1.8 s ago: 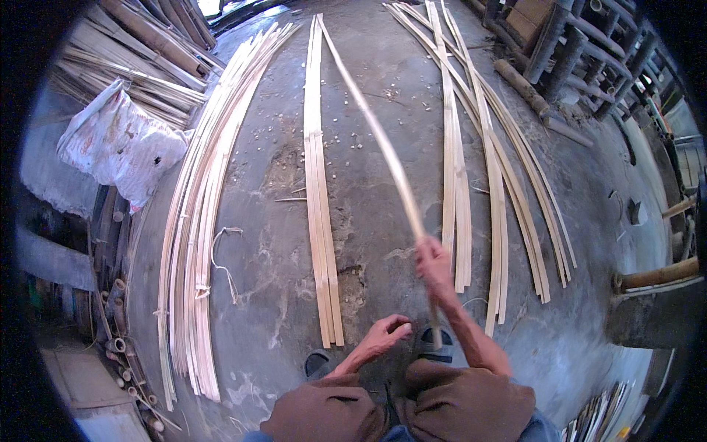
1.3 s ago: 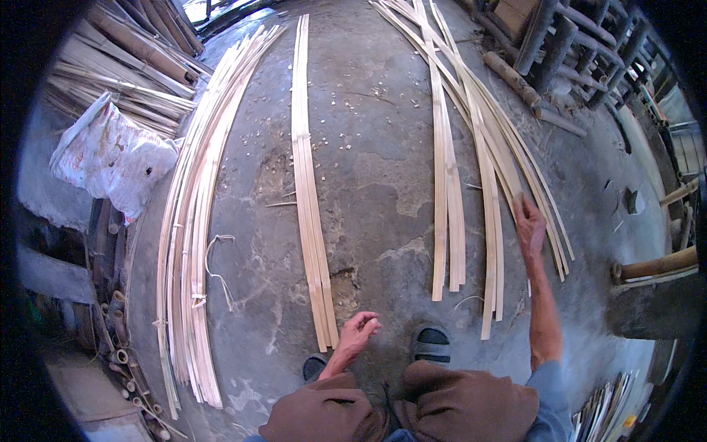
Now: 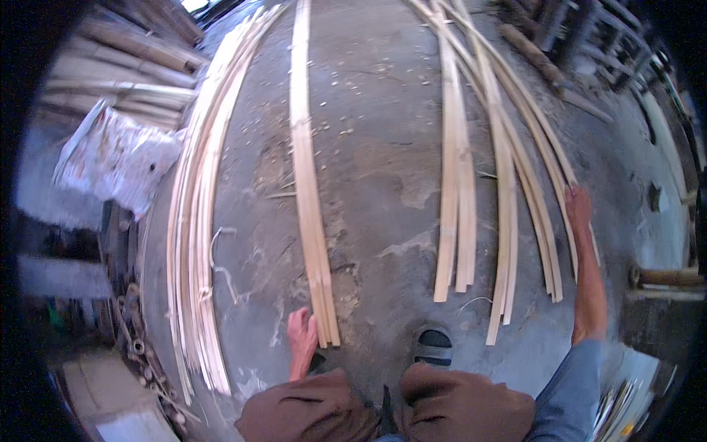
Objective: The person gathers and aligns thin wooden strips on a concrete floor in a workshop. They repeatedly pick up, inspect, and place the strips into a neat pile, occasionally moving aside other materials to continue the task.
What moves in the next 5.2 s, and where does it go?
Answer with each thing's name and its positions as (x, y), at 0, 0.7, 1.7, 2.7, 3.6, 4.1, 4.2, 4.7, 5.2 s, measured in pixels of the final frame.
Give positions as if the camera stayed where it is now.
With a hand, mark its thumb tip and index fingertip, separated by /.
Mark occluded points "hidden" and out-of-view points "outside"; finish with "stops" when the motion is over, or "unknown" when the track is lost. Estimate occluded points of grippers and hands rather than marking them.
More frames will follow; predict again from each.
thin bamboo strip: (312, 171) (315, 189) (451, 131) (439, 148) stops
thin bamboo strip: (305, 171) (304, 192) (298, 173) (340, 176) (506, 137) (518, 147) stops
thin bamboo strip: (298, 171) (300, 193) (296, 173) (333, 178) (321, 170) (320, 170) (320, 170) (339, 175) (501, 119)
left hand: (310, 321)/(304, 313) (325, 295)/(310, 283) (327, 288)/(305, 268) (377, 291)/(376, 284) (364, 293)/(364, 289) (362, 295)/(363, 292) (362, 295)/(363, 293) (394, 307)/(395, 307) (395, 310)/(399, 309)
right hand: (562, 187)/(568, 182) (338, 277)/(342, 278) (447, 216)/(463, 196) (373, 269)/(369, 273) (539, 211)/(546, 207) (548, 217)/(552, 212) (553, 217)/(556, 210) (457, 257)/(458, 248) (502, 215)/(508, 196)

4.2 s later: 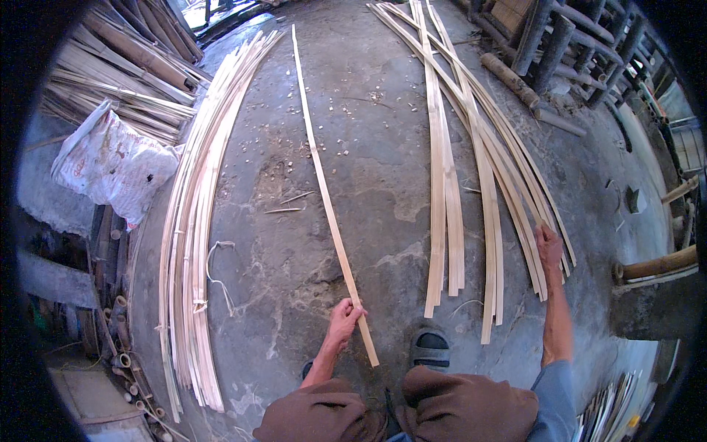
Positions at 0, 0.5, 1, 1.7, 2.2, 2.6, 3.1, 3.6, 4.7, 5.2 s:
thin bamboo strip: (323, 188) (341, 192) (483, 139) (481, 165) (485, 171) hidden hidden hidden hidden hidden
bundle of bamboo strips: (203, 210) (203, 210) (203, 210) (203, 210) (203, 210) (203, 210) (203, 210) (203, 210) (202, 247) (246, 260)
knotted bamboo tie band: (200, 306) (200, 306) (200, 306) (200, 306) (200, 306) (200, 306) (200, 306) (200, 306) (200, 306) (251, 336)
left hand: (361, 307)/(362, 305) (393, 316)/(394, 317) (394, 320)/(397, 320) (376, 323)/(379, 321) (344, 326)/(349, 323) (261, 332)/(258, 327) (189, 338)/(166, 335) (196, 338)/(182, 336) (221, 347)/(203, 343) (299, 390)/(281, 391)
right hand: (538, 226)/(541, 220) (450, 269)/(450, 261) (490, 218)/(495, 203) (489, 238)/(495, 231) (499, 242)/(504, 236) (507, 250)/(516, 240) (506, 239)/(511, 227) (466, 244)/(465, 234) (442, 222)/(438, 214) (278, 238)/(291, 247)

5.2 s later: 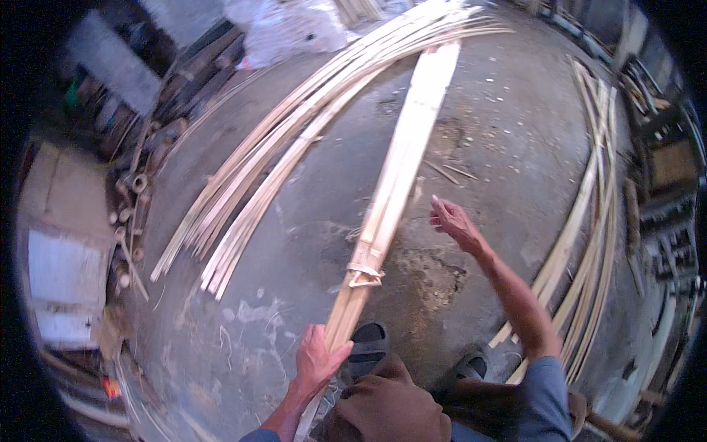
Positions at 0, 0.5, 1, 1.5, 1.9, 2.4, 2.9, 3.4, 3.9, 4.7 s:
bundle of bamboo strips: (392, 193) (387, 218) (386, 154) (304, 63) (432, 140) (458, 196) (450, 220) (452, 220) (452, 224) (447, 233)
thin bamboo tie: (344, 170) (379, 174) (441, 182) (424, 12) (482, 177) (486, 203) (492, 243) stops
knotted bamboo tie band: (365, 275) (344, 333) (351, 349) (362, 372) (407, 305) (425, 255) (431, 259) (435, 257) (442, 252) (430, 267)
left hand: (352, 347)/(327, 336) (342, 381)/(316, 364) (322, 361)/(303, 345) (344, 353)/(340, 330) (368, 351)/(368, 330) (389, 315)/(382, 314) (393, 319)/(386, 317) (400, 313)/(394, 311) (403, 315)/(398, 315) (405, 318)/(400, 311)
right hand: (433, 198)/(427, 210) (399, 190)/(375, 189) (381, 259)/(366, 211) (443, 211)/(444, 128) (534, 54)/(483, 51) (478, 203)/(469, 208) (454, 237)/(456, 244) (444, 289)/(447, 282) (450, 264)/(449, 273) (439, 302)/(443, 296)

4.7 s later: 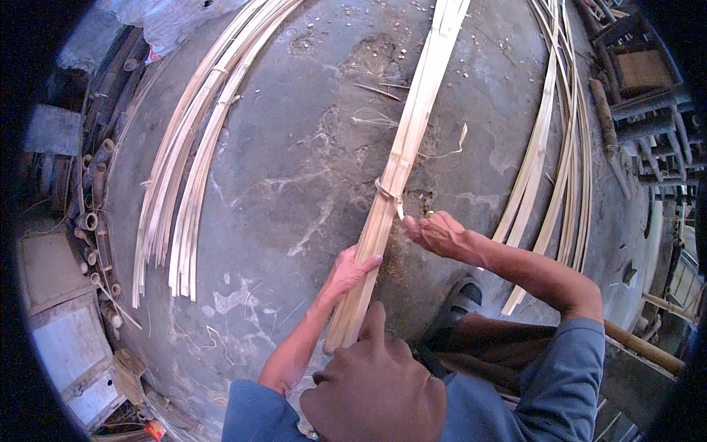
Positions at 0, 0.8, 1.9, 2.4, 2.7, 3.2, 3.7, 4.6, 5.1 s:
bundle of bamboo strips: (402, 155) (394, 143) (409, 118) (400, 138) (409, 134) (421, 132) (430, 141) (433, 121) (511, 156)
thin bamboo tie: (457, 148) (457, 148) (457, 148) (457, 148) (457, 148) (457, 148) (371, 117) (218, 154) hidden
knotted bamboo tie band: (390, 197) (347, 149) (238, 146) stops
left hand: (380, 258)/(375, 251) (366, 165)/(369, 171) (357, 246)/(350, 237) (364, 228)/(364, 225) (378, 205)/(373, 205) (386, 198)/(372, 196) (402, 145)/(403, 154) (290, 171)/(266, 155) (511, 180)/(515, 194)
right hand: (413, 232)/(416, 225) (414, 179)/(413, 174) (444, 169)/(461, 144) (431, 186)/(438, 178) (392, 177)/(406, 168) (389, 172)/(403, 171) (418, 160)/(423, 154) (411, 114)/(419, 114) (560, 218)/(546, 209)

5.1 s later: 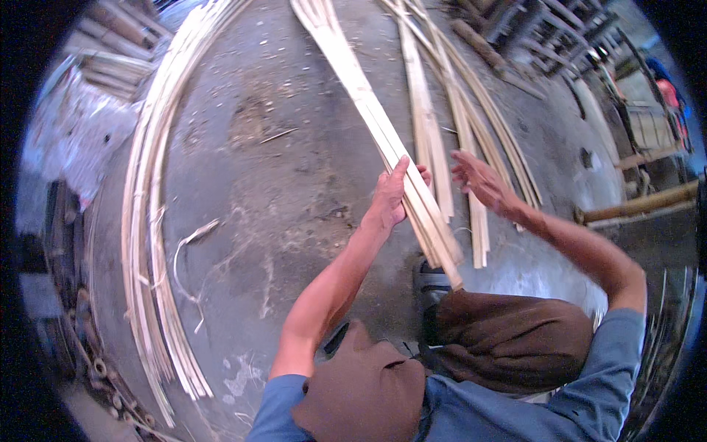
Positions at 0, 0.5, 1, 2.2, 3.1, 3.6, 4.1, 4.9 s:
bundle of bamboo strips: (387, 138) (423, 155) (382, 150) (371, 135) (401, 138) (397, 138) (401, 127) (401, 127)
thin bamboo strip: hidden hidden hidden hidden hidden hidden (398, 128) (323, 132)
left hand: (404, 156)/(417, 166) (445, 180)/(456, 190) (384, 200)/(422, 206) (360, 153)/(393, 164) (396, 171)/(381, 169) (293, 257)/(293, 255) (401, 238)/(402, 239) (335, 243)/(344, 246)
right hand: (463, 160)/(452, 160) (541, 277)/(525, 260) (437, 248)/(440, 236) (411, 267)/(414, 254) (418, 264)/(428, 249) (421, 254)/(429, 235) (410, 261)/(403, 265) (433, 236)/(440, 224)

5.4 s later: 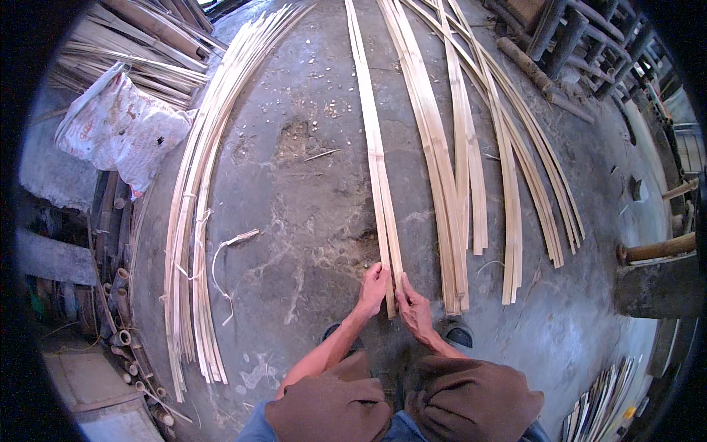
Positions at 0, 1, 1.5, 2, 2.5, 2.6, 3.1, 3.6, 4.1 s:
thin bamboo strip: (381, 155) (395, 149) (388, 155) (385, 156) (389, 155) (389, 156) (386, 161) (385, 165) (386, 159)
thin bamboo strip: hidden hidden hidden (448, 164) (406, 154) (402, 154) (395, 161) (394, 165) (395, 159)
left hand: (386, 267)/(390, 266) (376, 265)/(377, 263) (395, 270)/(402, 272) (397, 273)/(399, 269) (405, 271)/(406, 267) (403, 274)/(405, 270) (401, 281)/(402, 278) (402, 284)/(399, 280) (403, 279)/(394, 272)
right hand: (399, 292)/(405, 274) (413, 282)/(417, 266) (397, 296)/(394, 286) (448, 268)/(457, 259) (422, 272)/(428, 256) (416, 273)/(422, 257) (409, 280)/(414, 261) (450, 264)/(461, 248) (465, 265)/(472, 254)

